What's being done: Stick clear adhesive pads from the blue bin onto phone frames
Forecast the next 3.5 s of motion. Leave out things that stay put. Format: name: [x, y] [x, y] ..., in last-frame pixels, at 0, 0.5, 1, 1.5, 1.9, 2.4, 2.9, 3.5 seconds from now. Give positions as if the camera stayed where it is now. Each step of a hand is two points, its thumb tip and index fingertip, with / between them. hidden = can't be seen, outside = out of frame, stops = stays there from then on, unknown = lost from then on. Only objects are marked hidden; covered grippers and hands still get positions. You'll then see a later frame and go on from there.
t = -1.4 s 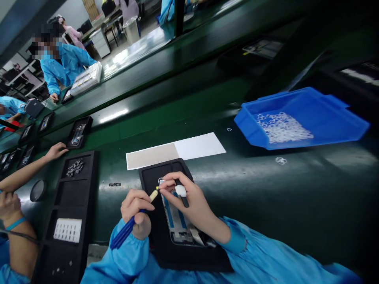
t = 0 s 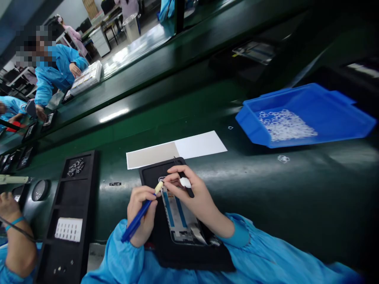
blue pen tool with cream tip: [141, 215] [134, 201] [129, 187] [142, 183] [160, 178] [164, 177] [172, 182] [175, 193]
black tweezers with white wrap: [187, 184] [183, 184] [312, 137] [253, 149] [193, 172] stops
left hand: [152, 198]/[154, 200] [147, 191]/[146, 194] [139, 185]/[131, 182] [154, 182]/[148, 178] [171, 176]/[171, 173] [173, 176]/[176, 172] [176, 178]/[181, 178] [164, 185]/[171, 180]
right hand: [166, 182]/[169, 173] [167, 182]/[168, 174] [261, 135]/[281, 125] [228, 145]/[233, 139] [190, 174]/[179, 173] [189, 173]/[181, 173] [190, 174]/[180, 173] [186, 173]/[181, 174]

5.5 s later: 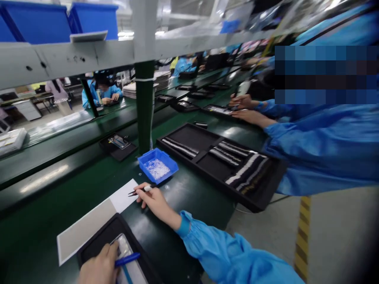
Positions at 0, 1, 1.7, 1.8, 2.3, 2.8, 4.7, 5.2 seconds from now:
blue pen tool with cream tip: [124, 260] [118, 223] [106, 233] [109, 234] [109, 231] [114, 232] hidden hidden
black tweezers with white wrap: [143, 189] [120, 190] [135, 224] [133, 226] [134, 225] [135, 225] [135, 213] [136, 225]
black tray with phone frame: [118, 256] [118, 256] [118, 256] [118, 256] [118, 256] [118, 256] [118, 256] [64, 221]
left hand: [106, 262]/[117, 242] [121, 223]/[114, 214] [110, 235]/[112, 242] [112, 238]/[113, 246] [113, 239]/[114, 247] [114, 241]/[115, 244] unknown
right hand: [137, 189]/[135, 191] [113, 192]/[118, 192] [121, 227]/[130, 231] [119, 231]/[129, 235] [121, 228]/[128, 235] [121, 228]/[128, 237] [125, 214]/[124, 212] [124, 224]/[122, 223]

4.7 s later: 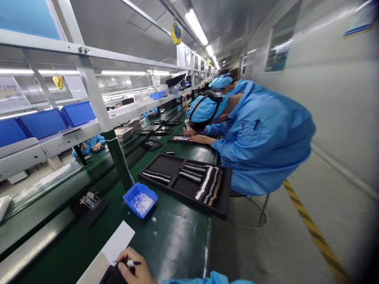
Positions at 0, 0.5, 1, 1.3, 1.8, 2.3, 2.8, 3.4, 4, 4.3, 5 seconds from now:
blue pen tool with cream tip: hidden hidden hidden outside [78, 228] outside outside outside outside outside outside
black tweezers with white wrap: [129, 263] [130, 278] [130, 264] [125, 282] [120, 274] [131, 244] [122, 275] [123, 273] [123, 273] outside outside
black tray with phone frame: [113, 276] [75, 279] [31, 282] outside outside stops
black tray with phone frame: [89, 207] [89, 207] [89, 207] [89, 207] [82, 211] [92, 283] outside outside outside stops
right hand: [118, 267]/[117, 265] [118, 281]/[116, 281] [119, 265]/[118, 268] outside [108, 277]/outside [123, 241]/[122, 232] [116, 283]/[111, 273] outside/[113, 275] outside/[113, 276] outside outside

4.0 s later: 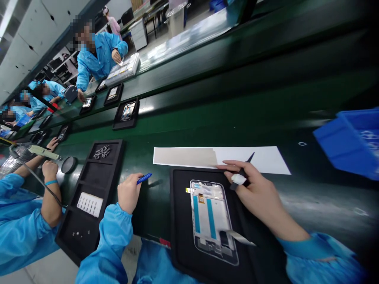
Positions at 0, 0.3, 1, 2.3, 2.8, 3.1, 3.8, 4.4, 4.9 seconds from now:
blue pen tool with cream tip: [143, 179] [140, 181] [160, 204] [166, 189] [163, 187] [163, 186] [164, 189] [167, 178] [165, 179]
black tweezers with white wrap: [241, 174] [241, 183] [226, 193] [235, 191] [237, 193] [233, 192] [228, 193] stops
left hand: [140, 180]/[143, 176] [158, 180]/[157, 178] [172, 198]/[186, 196] [180, 188]/[177, 189] [177, 188]/[170, 187] [177, 186]/[170, 185] [181, 186]/[174, 186] [165, 172]/[167, 176] [164, 176]/[166, 179]
right hand: [226, 172]/[222, 164] [216, 176]/[216, 169] [201, 186]/[205, 183] [205, 187]/[210, 179] [206, 187]/[210, 181] [205, 187]/[208, 181] [202, 187]/[204, 182] stops

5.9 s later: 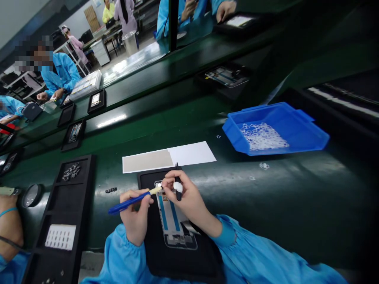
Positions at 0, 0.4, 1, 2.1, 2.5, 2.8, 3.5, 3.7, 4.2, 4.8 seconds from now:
blue pen tool with cream tip: [133, 200] [135, 187] [135, 187] [135, 192] [134, 199] [133, 198] [156, 181] [160, 180] [164, 180] [166, 181]
black tweezers with white wrap: [178, 185] [221, 165] [280, 137] [186, 189] [188, 189] [187, 189] [190, 175] [188, 177] stops
left hand: [146, 193]/[135, 195] [135, 182]/[135, 186] [134, 187]/[137, 185] [145, 188]/[131, 188] [146, 194]/[132, 197] [144, 192]/[131, 194] [167, 180]/[164, 177] [170, 180]/[168, 176] [172, 179]/[170, 175] [174, 179]/[172, 175]
right hand: [163, 186]/[167, 178] [203, 160]/[213, 152] [254, 134]/[260, 128] [168, 193]/[170, 184] [169, 192]/[171, 184] [168, 194]/[172, 184] [189, 179]/[178, 172] stops

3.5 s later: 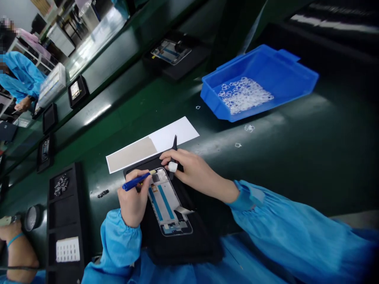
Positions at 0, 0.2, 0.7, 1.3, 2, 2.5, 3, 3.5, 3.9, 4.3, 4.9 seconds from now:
blue pen tool with cream tip: [137, 180] [141, 178] [146, 177] [147, 177] [144, 177] [110, 179] [166, 187] [154, 156] [156, 156] [137, 152] [150, 161]
black tweezers with white wrap: [173, 162] [171, 165] [171, 165] [171, 164] [171, 165] [172, 165] [194, 149] [168, 127] [164, 130] [185, 154] [175, 162]
left hand: [148, 176]/[145, 173] [151, 174]/[149, 171] [154, 173]/[151, 170] [156, 172]/[153, 169] [154, 173]/[153, 171] [126, 172]/[130, 173] [152, 184]/[156, 173] [155, 159]/[149, 148] [158, 159]/[151, 148] [144, 154]/[145, 154] [152, 167]/[154, 172]
right hand: [173, 166]/[160, 162] [171, 168]/[158, 163] [171, 169]/[159, 164] [173, 168]/[159, 164] [172, 169]/[159, 164] [171, 169]/[160, 165] [180, 145]/[168, 142] [157, 130]/[162, 132] [152, 133]/[158, 134] [165, 153]/[174, 157] [159, 163]/[167, 168]

